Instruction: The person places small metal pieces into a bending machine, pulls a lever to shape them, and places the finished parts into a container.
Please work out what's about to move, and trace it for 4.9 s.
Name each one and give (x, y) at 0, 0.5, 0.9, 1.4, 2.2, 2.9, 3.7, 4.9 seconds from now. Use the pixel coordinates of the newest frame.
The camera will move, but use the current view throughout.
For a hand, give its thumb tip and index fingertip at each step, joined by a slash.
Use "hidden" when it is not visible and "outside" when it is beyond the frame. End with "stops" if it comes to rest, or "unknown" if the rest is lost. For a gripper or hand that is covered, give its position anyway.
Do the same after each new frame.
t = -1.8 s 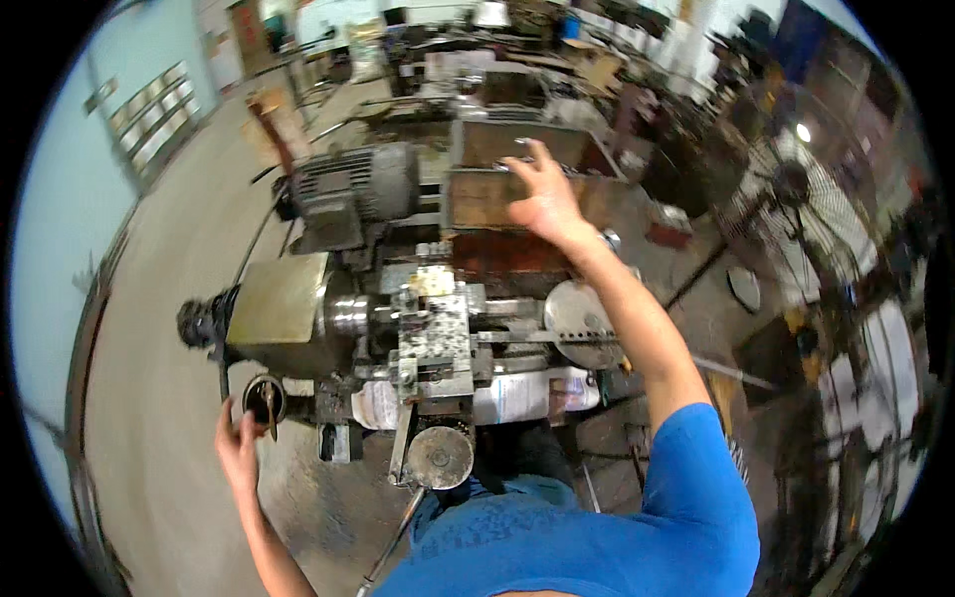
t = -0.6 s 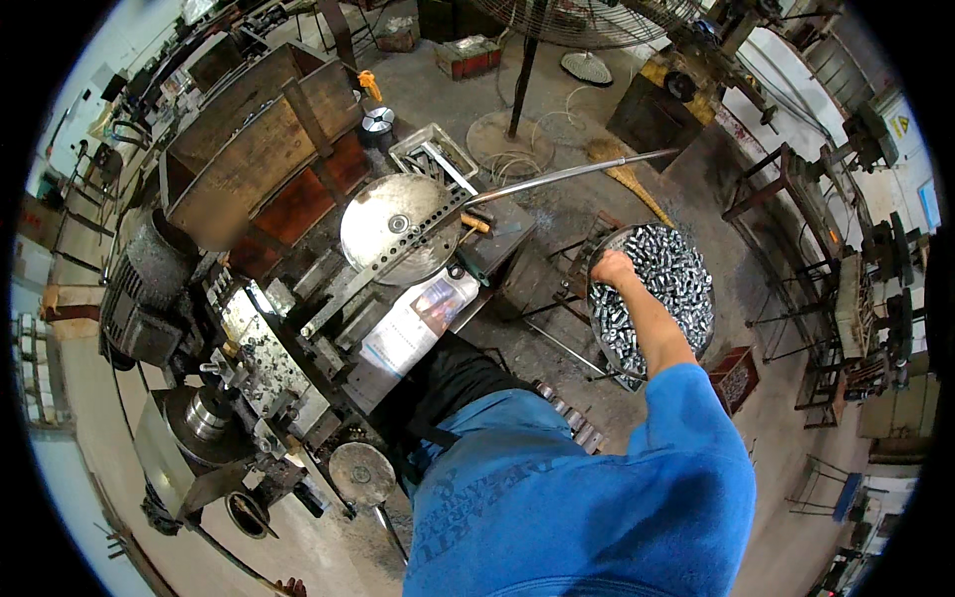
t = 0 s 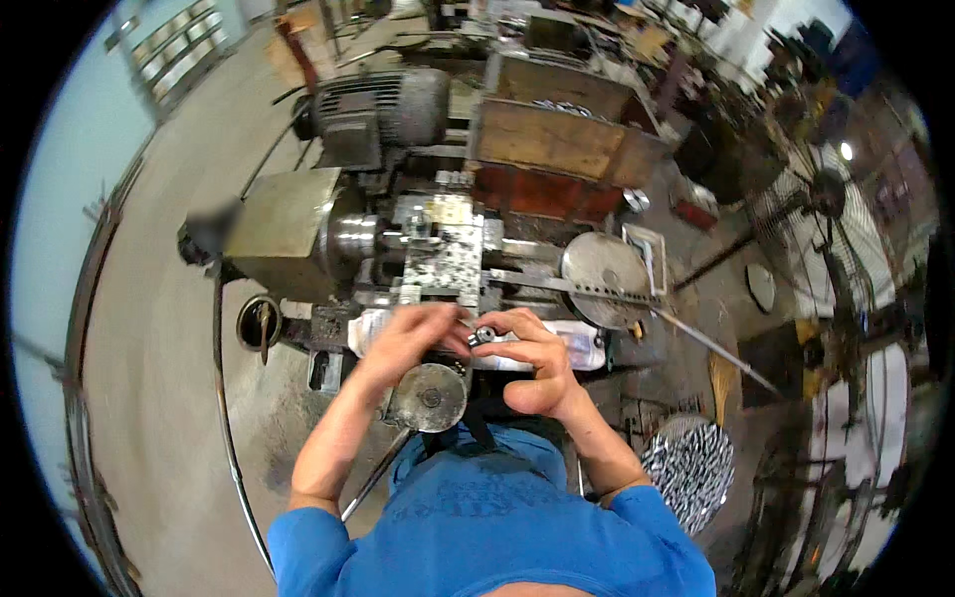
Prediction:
long curved clamping lever: (224, 418) (224, 418) (224, 418) (166, 387) (176, 403) (176, 403) (176, 403) (216, 407)
straight steel feed lever: (709, 345) (709, 345) (709, 345) (709, 345) (726, 352) (652, 401) (714, 346) (717, 352)
small shiny metal piece: (482, 336) (410, 298) hidden hidden (394, 243) (394, 243) (394, 243) hidden
left hand: (449, 309)/(466, 318) (376, 322)/(371, 309) (221, 428)/(205, 414) (178, 418)/(176, 414) (305, 373)/(302, 366) (299, 432)/(296, 426) (338, 372)/(324, 375) (241, 393)/(226, 401)
right hand: (508, 388)/(484, 353) (425, 339)/(411, 312) (392, 269)/(393, 254) (376, 254)/(382, 240) (664, 321)/(673, 303) (646, 427)/(659, 422) (698, 340)/(709, 331) (393, 265)/(392, 256)

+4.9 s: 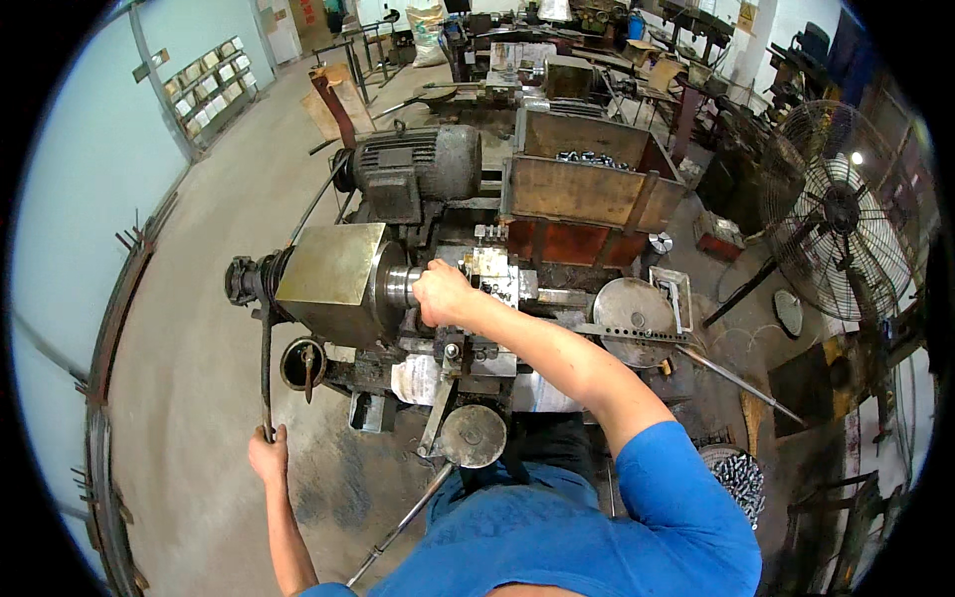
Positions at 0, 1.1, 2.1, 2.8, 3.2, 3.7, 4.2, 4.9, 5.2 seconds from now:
long curved clamping lever: (269, 433) (268, 396) (258, 397) (258, 401) (260, 449) (260, 449) (260, 449) (214, 432) (228, 440)
small shiny metal piece: hidden hidden hidden hidden (563, 372) (490, 367) (470, 337) (446, 300) (437, 285)
left hand: (281, 426)/(266, 432) (273, 404)/(272, 410) (262, 400)/(261, 406) (267, 413)/(258, 411) (452, 354)/(461, 354) (476, 367)/(472, 387) (267, 407)/(252, 391) (211, 445)/(210, 443) (244, 416)/(234, 407)
right hand: (434, 311)/(432, 304) (640, 299)/(644, 266) (680, 462)/(688, 463) (688, 457)/(698, 454) (588, 412)/(574, 379) (503, 419)/(481, 386) (442, 304)/(446, 294) (410, 297)/(418, 284) (433, 302)/(435, 288)

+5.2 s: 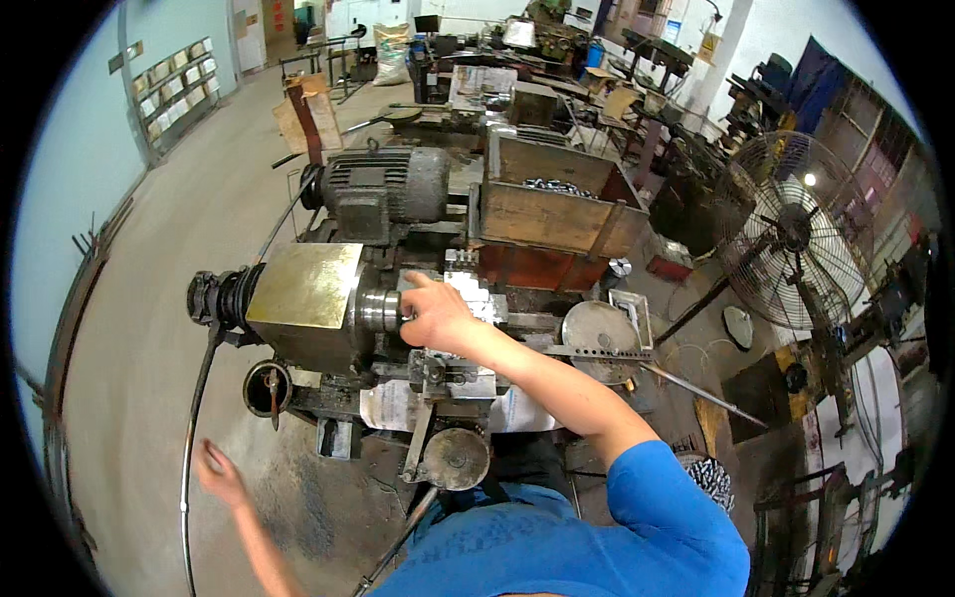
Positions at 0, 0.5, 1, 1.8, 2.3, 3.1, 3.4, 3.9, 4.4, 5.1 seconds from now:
long curved clamping lever: (187, 463) (187, 463) (187, 463) (187, 463) (187, 463) (242, 461) (236, 430) (265, 397) (263, 428) (255, 454)
straight steel feed lever: (704, 394) (710, 393) (662, 447) (696, 395) (704, 394) stops
sliding metal tool carriage: (464, 328) (453, 335) (438, 343) (440, 342) (463, 335) stops
small black switch handle: (327, 437) (305, 436) (315, 442) (317, 440) (322, 443) (329, 438) stops
small shiny metal piece: (406, 310) (399, 315) (399, 315) (399, 315) (399, 315) (478, 214) (512, 173) hidden hidden hidden
left hand: (211, 448)/(200, 439) (307, 447)/(308, 438) (308, 502)/(308, 501) (325, 442)/(312, 444) (332, 455)/(320, 448) (253, 466)/(242, 474) (247, 448)/(245, 449) (244, 436)/(241, 434) (239, 445)/(239, 448) (255, 451)/(249, 453)
right hand: (414, 328)/(415, 315) (647, 368)/(652, 348) (656, 463)/(670, 453) (687, 394)/(695, 385) (617, 351)/(617, 323) (415, 333)/(417, 326) (526, 221)/(525, 193) (690, 439)/(695, 432) (673, 467)/(682, 467) (515, 361)/(502, 345)

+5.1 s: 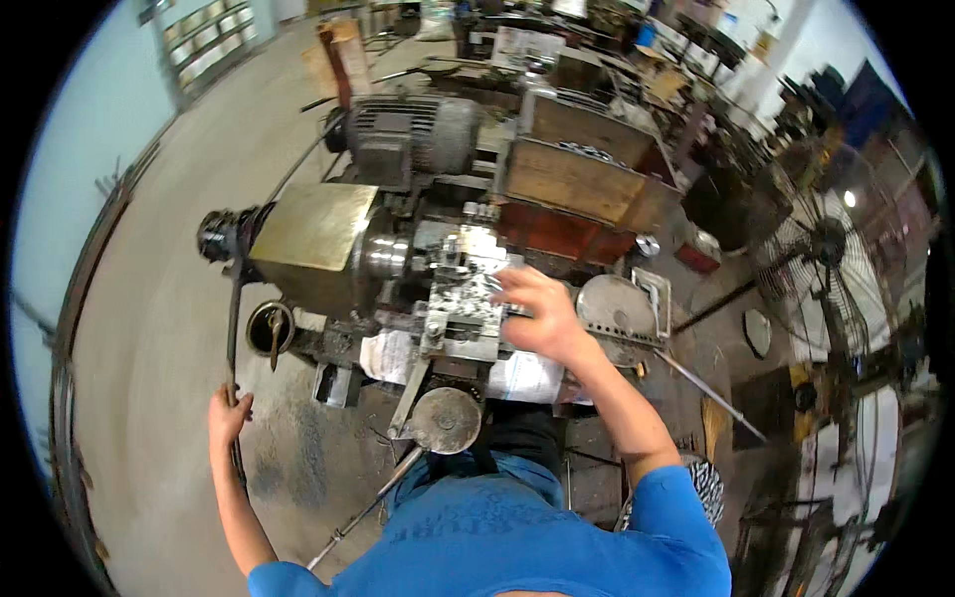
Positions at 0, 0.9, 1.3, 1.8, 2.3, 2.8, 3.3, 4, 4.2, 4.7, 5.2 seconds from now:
long curved clamping lever: (231, 396) (184, 403) (176, 374) (213, 406) (213, 406) (213, 406) hidden hidden hidden hidden hidden
straight steel feed lever: (710, 394) (710, 394) (710, 394) (714, 387) (668, 437) (643, 446) (673, 423) (711, 389) stops
sliding metal tool carriage: (466, 296) (466, 296) (466, 296) (451, 299) (443, 299) (439, 298) (424, 280) (471, 285) stops
small black switch handle: (325, 384) (325, 384) (325, 384) (301, 383) (311, 388) (307, 393) hidden hidden hidden hidden hidden
small shiny metal piece: (494, 288) hidden hidden (400, 269) (400, 269) (400, 269) hidden hidden hidden hidden hidden
left hand: (246, 395)/(240, 396) (200, 436)/(197, 430) (185, 389)/(177, 380) (302, 391)/(302, 380) (297, 457)/(293, 450) (306, 407)/(298, 398) (353, 353)/(340, 348) (379, 323)/(368, 324) (376, 319)/(365, 322) (363, 307)/(354, 314) (302, 318)/(299, 328)
right hand: (516, 324)/(503, 305) (401, 278)/(411, 264) (422, 285)/(423, 273) (654, 354)/(661, 332) (663, 448)/(673, 443) (639, 463)/(651, 457) (688, 372)/(691, 372) (389, 291)/(394, 264) (366, 290)/(365, 258) (358, 276)/(360, 252) (350, 278)/(355, 257)

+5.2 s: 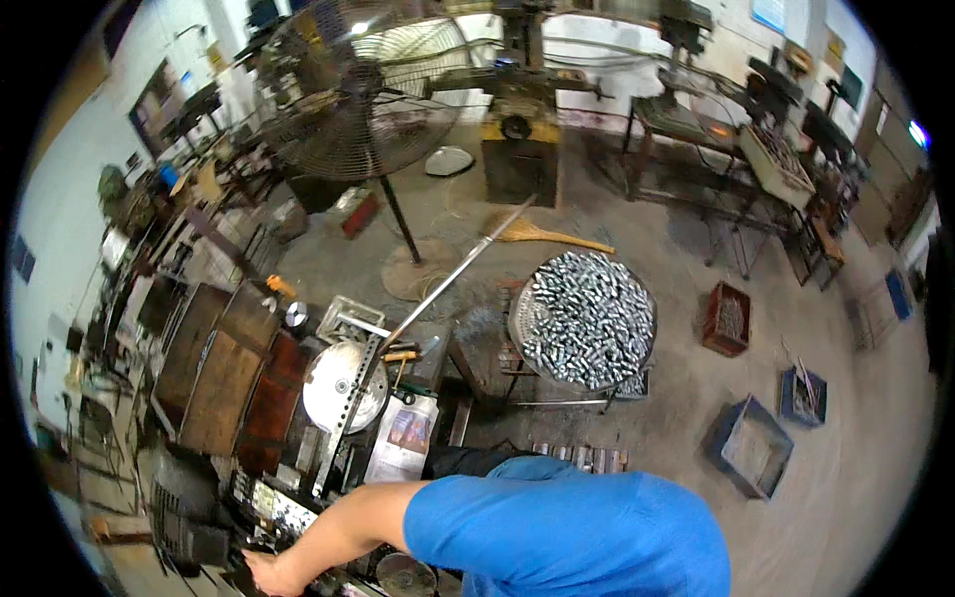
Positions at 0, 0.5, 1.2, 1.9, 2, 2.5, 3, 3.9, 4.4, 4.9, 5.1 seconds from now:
sliding metal tool carriage: (284, 512) (284, 512) (284, 512) (284, 512) (284, 512) (284, 512) (284, 512) (284, 512) (284, 512) (284, 512) (319, 497)
small shiny metal piece: hidden hidden hidden hidden hidden (339, 562) (338, 562) (276, 540) stops
left hand: outside outside outside outside outside (327, 573)/(329, 561) (342, 569)/(357, 574) outside outside outside outside
right hand: (287, 587)/(271, 576) (305, 413)/(305, 408) (446, 403)/(428, 387) (547, 316)/(556, 306) (545, 320)/(551, 309) (377, 561)/(352, 567) (389, 570)/(348, 570) (296, 545)/(288, 536) (280, 556)/(274, 545) (306, 449)/(298, 441) (384, 338)/(373, 328)

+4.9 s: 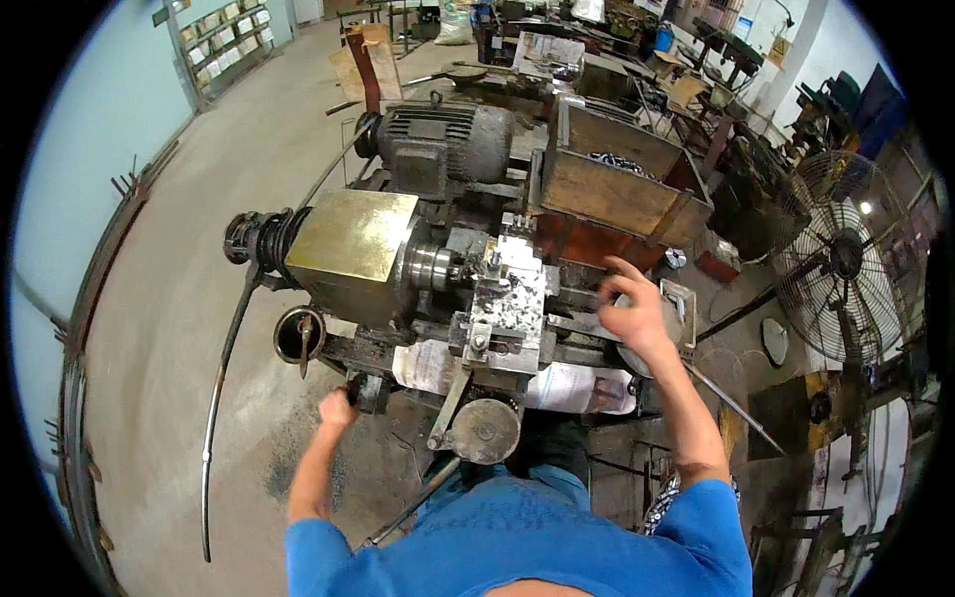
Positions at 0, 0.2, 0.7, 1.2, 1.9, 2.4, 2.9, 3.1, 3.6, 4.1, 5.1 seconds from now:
long curved clamping lever: (213, 410) (213, 410) (213, 410) (213, 410) (213, 410) (213, 410) (258, 397) (254, 399) (248, 360) (242, 364) (279, 429)
straight steel feed lever: (734, 406) (737, 408) (691, 449) (665, 458) (734, 401) stops
sliding metal tool carriage: (506, 303) (505, 305) (485, 302) (476, 297) (493, 307) (514, 300) stops
small black switch handle: (354, 391) (334, 384) (340, 390) (335, 390) (352, 388) stops
small shiny metal piece: (461, 272) (461, 272) (461, 272) (461, 272) (461, 272) (461, 272) (514, 235) (538, 219) hidden hidden hidden
left hand: (356, 406)/(349, 397) (335, 394)/(334, 388) (323, 435)/(318, 427) (332, 399)/(324, 389) (358, 399)/(344, 392) (255, 352)/(253, 342) (268, 407)/(265, 419) (270, 409)/(269, 406) (258, 391)/(261, 390) (251, 375)/(253, 378) (498, 392)/(488, 404)
right hand: (606, 311)/(610, 300) (685, 351)/(688, 337) (688, 461)/(699, 458) (659, 476)/(673, 472) (716, 400)/(727, 377) (485, 300)/(479, 282) (466, 295)/(468, 286) (548, 233)/(561, 227) (643, 401)/(652, 375) (673, 478)/(680, 481) (515, 439)/(502, 411)

